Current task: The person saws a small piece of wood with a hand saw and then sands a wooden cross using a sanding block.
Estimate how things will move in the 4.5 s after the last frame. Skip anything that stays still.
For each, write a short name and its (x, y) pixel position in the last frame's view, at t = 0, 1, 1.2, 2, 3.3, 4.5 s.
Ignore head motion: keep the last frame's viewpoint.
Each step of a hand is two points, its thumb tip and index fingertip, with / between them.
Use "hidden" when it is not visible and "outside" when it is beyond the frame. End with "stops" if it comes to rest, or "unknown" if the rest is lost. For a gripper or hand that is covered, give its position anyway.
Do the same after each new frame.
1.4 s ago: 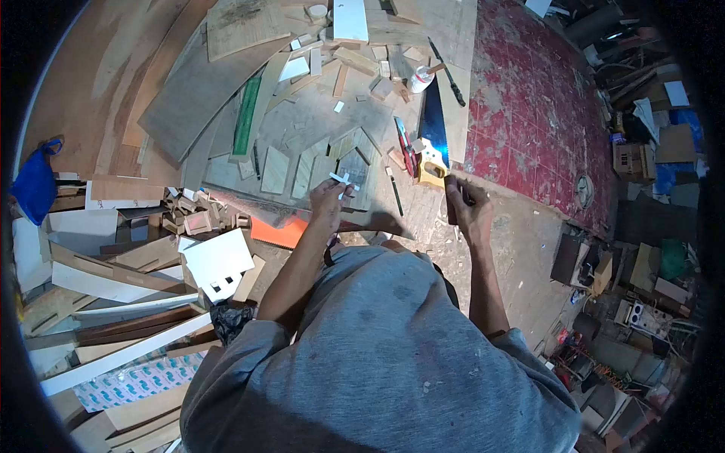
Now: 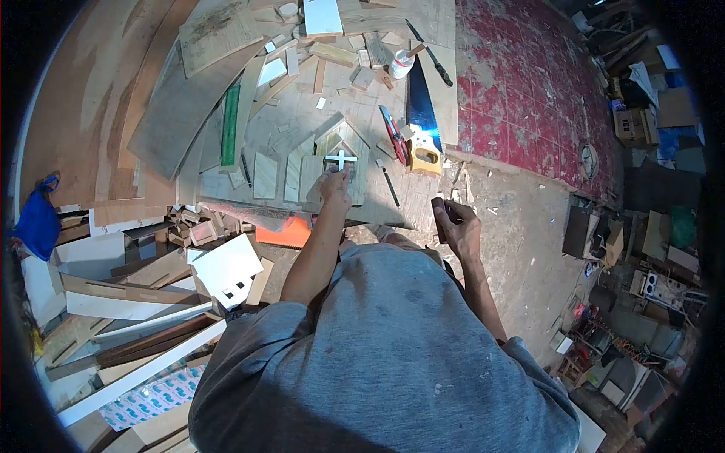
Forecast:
small white wooden cross: (341, 160) (358, 165) (378, 167) (390, 156) (380, 151) (381, 143)
dark reddish-brown sanding block: (441, 220) (427, 204) (409, 180) (414, 180) (402, 164) (411, 169)
left hand: (345, 170)/(338, 165) (354, 168)/(350, 162) (374, 168)/(373, 160) (386, 158)/(388, 151) (385, 149)/(384, 143) (378, 145)/(379, 143)
right hand: (438, 210)/(448, 203) (424, 194)/(430, 182) (407, 169)/(412, 151) (407, 158)/(412, 150) (397, 150)/(405, 139) (410, 145)/(413, 139)

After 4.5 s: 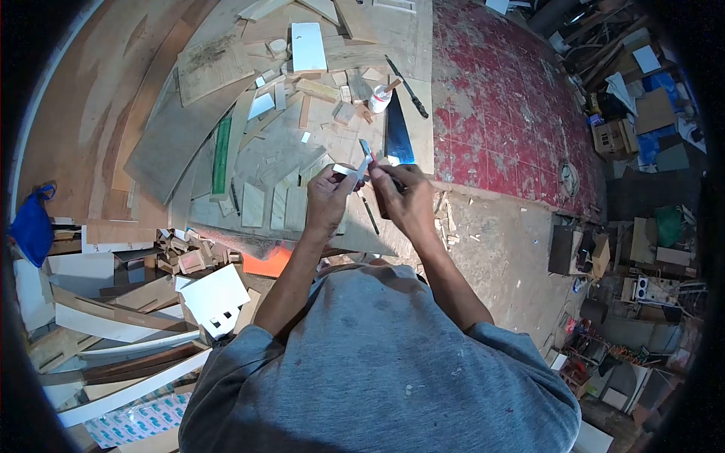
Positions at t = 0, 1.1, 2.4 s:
dark reddish-brown sanding block: (383, 194) (408, 204) (397, 178)
right hand: (381, 172)/(384, 167) (397, 208)/(406, 189) (400, 176)/(399, 156)

